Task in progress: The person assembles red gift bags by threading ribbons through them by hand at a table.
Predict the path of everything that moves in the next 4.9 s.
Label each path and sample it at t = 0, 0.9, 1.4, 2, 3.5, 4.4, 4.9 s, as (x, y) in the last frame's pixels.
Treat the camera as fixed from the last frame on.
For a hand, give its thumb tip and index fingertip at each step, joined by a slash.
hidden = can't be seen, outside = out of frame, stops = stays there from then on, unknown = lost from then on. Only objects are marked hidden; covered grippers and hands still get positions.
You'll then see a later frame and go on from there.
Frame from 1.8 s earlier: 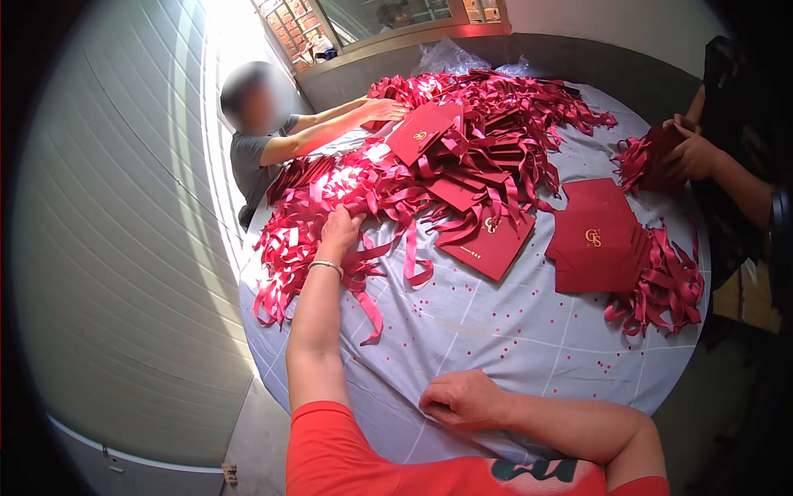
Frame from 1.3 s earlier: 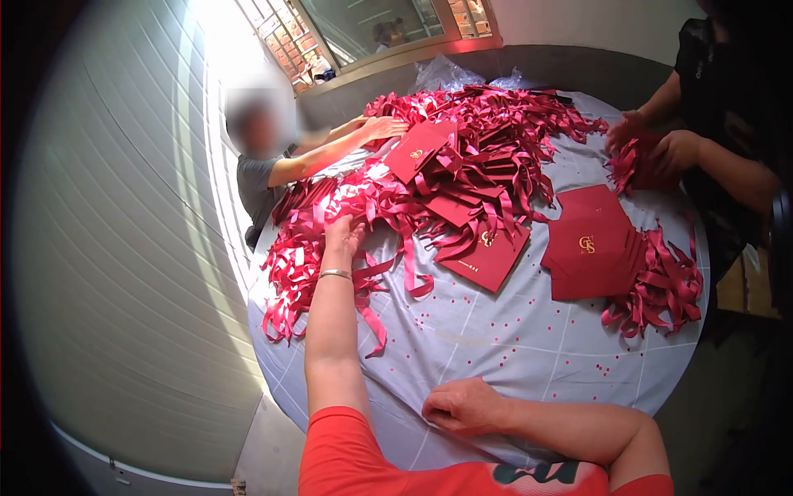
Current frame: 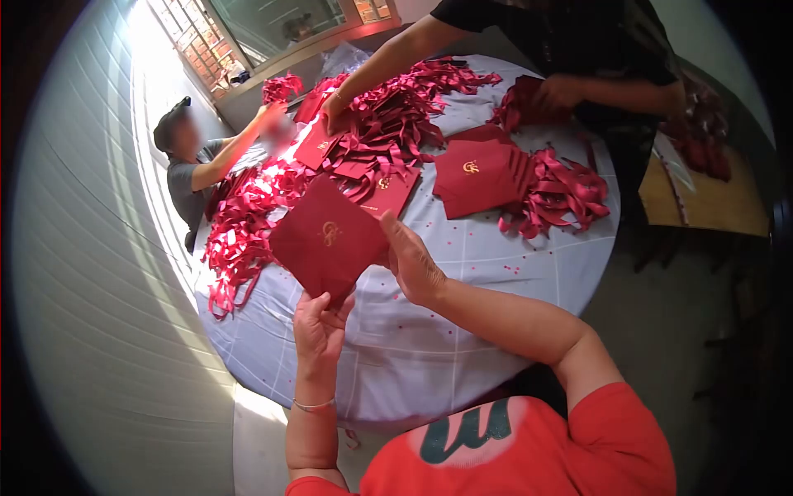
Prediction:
red gift bag with gold logo: (328, 241) (450, 207) (487, 171) (443, 337) (433, 341) (451, 347) (446, 348)
red gift bag with ribbon handles and gold lettering: (384, 192) (384, 192) (384, 192) (384, 192) (303, 201) (339, 235) (339, 235)
left hand: (324, 292)/(323, 268) (423, 250)/(429, 251) (448, 276)/(445, 263) (432, 308)/(429, 294) (429, 319)/(428, 313) (443, 320)/(431, 309) (441, 299)/(441, 293)
right hand: (382, 215)/(359, 222) (468, 183)/(475, 166) (510, 140)/(519, 128) (442, 296)/(443, 270) (330, 215)/(313, 207) (532, 242)/(532, 228) (461, 297)/(459, 286)

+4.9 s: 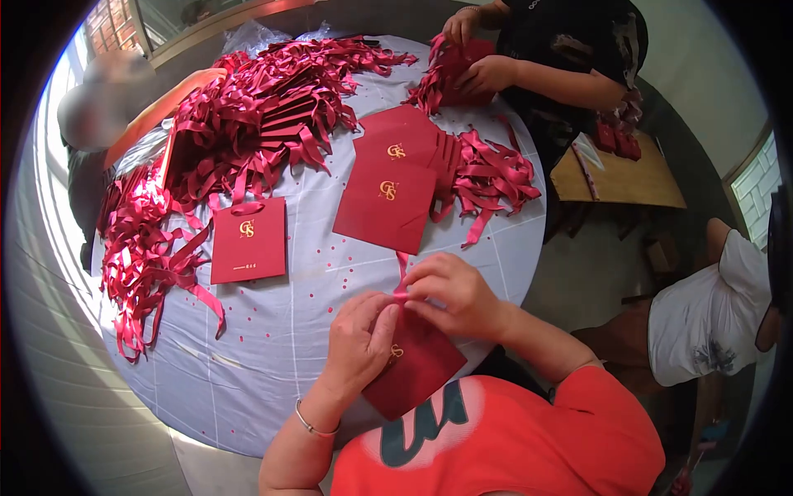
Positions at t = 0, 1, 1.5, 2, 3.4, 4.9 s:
red gift bag with gold logo: (385, 201) (360, 250) (380, 202) (388, 133) stops
pink-red satin ribbon: (401, 283) (382, 316) (378, 307) (382, 309) (370, 313) (459, 311)
left hand: (394, 309)/(391, 301) (378, 302)/(378, 300) (379, 305)/(381, 302) (379, 303)/(380, 302) (366, 307)/(368, 296) (383, 317)/(387, 314)
right hand: (415, 303)/(414, 292) (390, 256)/(416, 220) (403, 164)/(407, 152) (389, 188)/(396, 146) (572, 172)/(576, 146) (412, 319)/(407, 312)

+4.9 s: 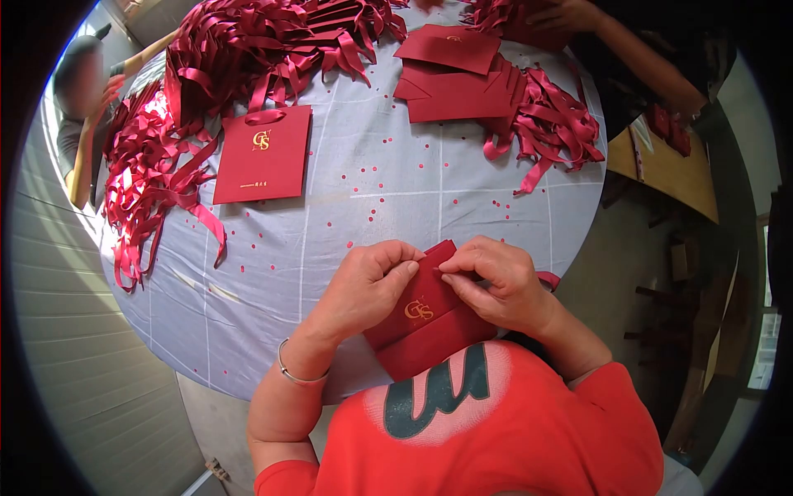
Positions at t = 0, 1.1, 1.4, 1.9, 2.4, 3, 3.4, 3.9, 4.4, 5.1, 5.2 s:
red gift bag with gold logo: (428, 314) (432, 318) (444, 325) (447, 311) (447, 310) (438, 318) (438, 320) (439, 326) (426, 315) (438, 323) (445, 323)
pink-red satin ribbon: (508, 275) (460, 279) (491, 281) (482, 285) (478, 286) (495, 285) (492, 275) (469, 285) (406, 247) (418, 244) (422, 242)
left hand: (415, 264)/(420, 261) (430, 278)/(429, 263) (440, 283)/(437, 277) (441, 281)/(433, 277) (435, 273)/(426, 268) (429, 267)/(416, 257) (423, 267)/(417, 259) (408, 272)/(409, 253) (396, 277)/(397, 253) (398, 292)/(396, 277) (396, 299)/(401, 282)
right hand: (451, 275)/(449, 266) (448, 255)/(451, 249) (443, 267)/(449, 265) (419, 261)/(427, 263) (429, 222)/(430, 197) (540, 310)/(534, 288) (553, 313)/(548, 262) (484, 265)/(481, 249) (429, 263)/(429, 255) (443, 272)/(439, 266) (447, 275)/(441, 267)

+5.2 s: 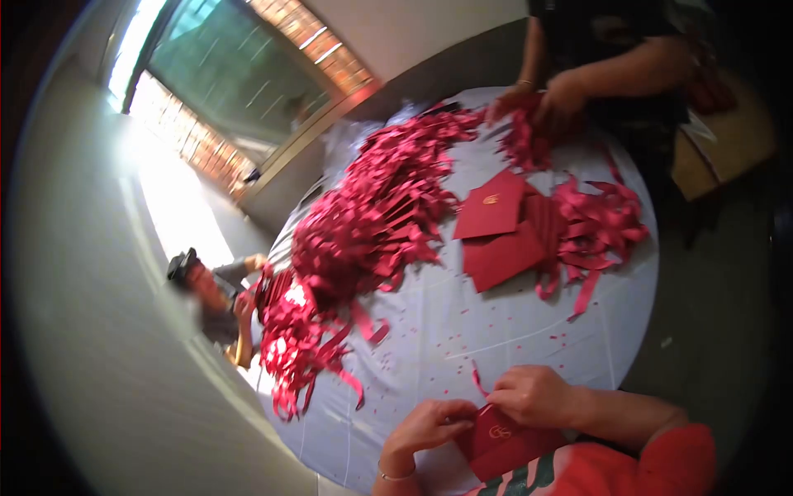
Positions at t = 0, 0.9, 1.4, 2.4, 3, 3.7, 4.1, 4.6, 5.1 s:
red gift bag with gold logo: (507, 439) (500, 446) (497, 450) (453, 428) (449, 424) (447, 426) (447, 427) (450, 428) (452, 442)
pink-red satin ribbon: (481, 386) (475, 398) (472, 406) (429, 388) (436, 390) (434, 392) stops

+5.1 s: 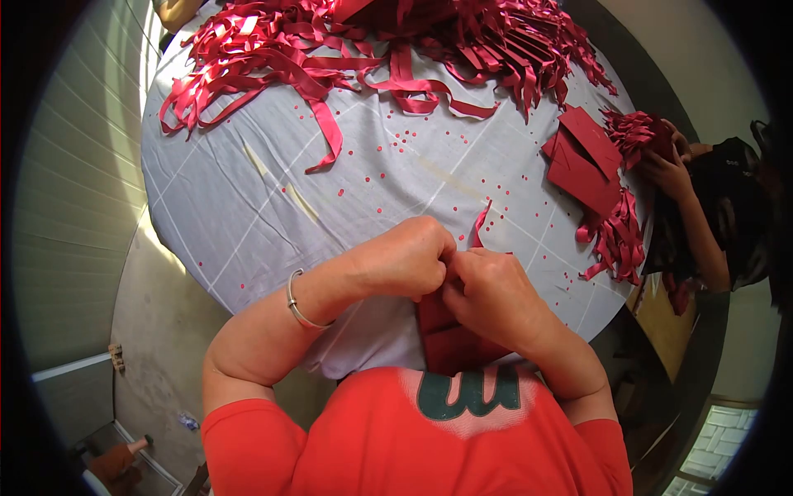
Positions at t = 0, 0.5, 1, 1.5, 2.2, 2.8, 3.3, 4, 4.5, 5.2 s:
red gift bag with gold logo: (465, 320) (480, 318) (491, 320) (503, 325) (515, 326) (509, 322) (501, 324) (469, 328) stops
pink-red satin ribbon: (477, 242) (499, 298) (522, 306) (532, 327) (535, 333) (509, 298) (504, 296) (482, 284) (486, 273) (491, 274)
left hand: (433, 270)/(444, 276) (449, 284)/(460, 269) (465, 293)/(472, 289) (480, 300)/(483, 293) (484, 303)/(498, 295) (479, 303)/(496, 291) (482, 286)/(492, 281) (469, 279)/(477, 272) (463, 278)/(471, 271) (461, 279)/(470, 269)
right hand: (451, 277)/(458, 276) (524, 240)/(521, 241) (494, 246)/(505, 252) (489, 278)/(498, 282) (487, 276)/(479, 280) (537, 270)/(539, 260) (529, 276)/(526, 273) (492, 232)/(489, 225) (509, 215)/(510, 213) (522, 246)/(521, 239)

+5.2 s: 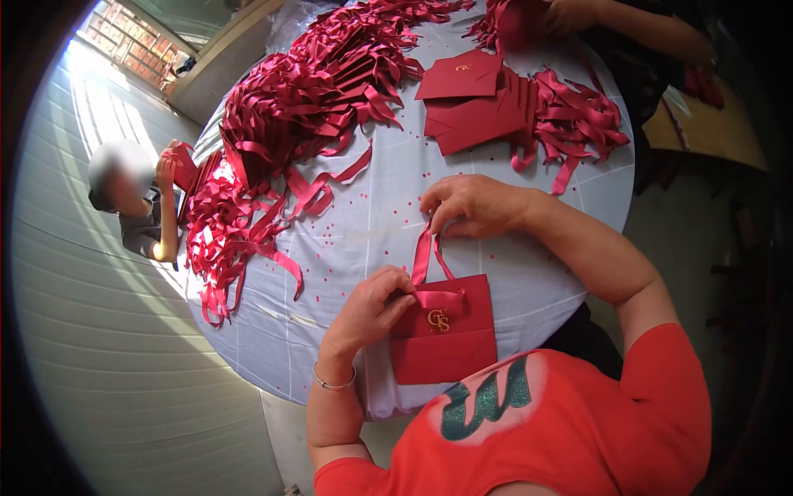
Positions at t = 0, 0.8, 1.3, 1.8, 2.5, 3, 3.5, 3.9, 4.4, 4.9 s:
red gift bag with gold logo: (441, 329) (446, 328) (420, 325) (423, 312) (421, 317) (421, 323) (413, 326) (408, 325) (387, 401) (482, 327)
pink-red satin ribbon: (434, 279) (434, 283) (429, 278) (424, 273) (428, 267) (431, 263) (433, 265) (431, 262) (440, 255) (453, 243)
left hand: (410, 301)/(408, 291) (411, 300)/(414, 284) (398, 279)/(416, 270) (400, 321)/(410, 303) (409, 310)/(418, 295) (414, 305)/(409, 312) (412, 310)/(409, 313) (460, 350)/(419, 313) (381, 392)/(368, 370) (429, 379)/(431, 348)
right hand: (451, 233)/(440, 232) (444, 229)/(441, 227) (461, 236)/(458, 234) (461, 233)/(461, 232) (465, 208)/(466, 205) (465, 212)/(464, 208) (477, 212)/(466, 204) (462, 219)/(461, 211) (416, 420)/(407, 413) (525, 199)/(525, 187)

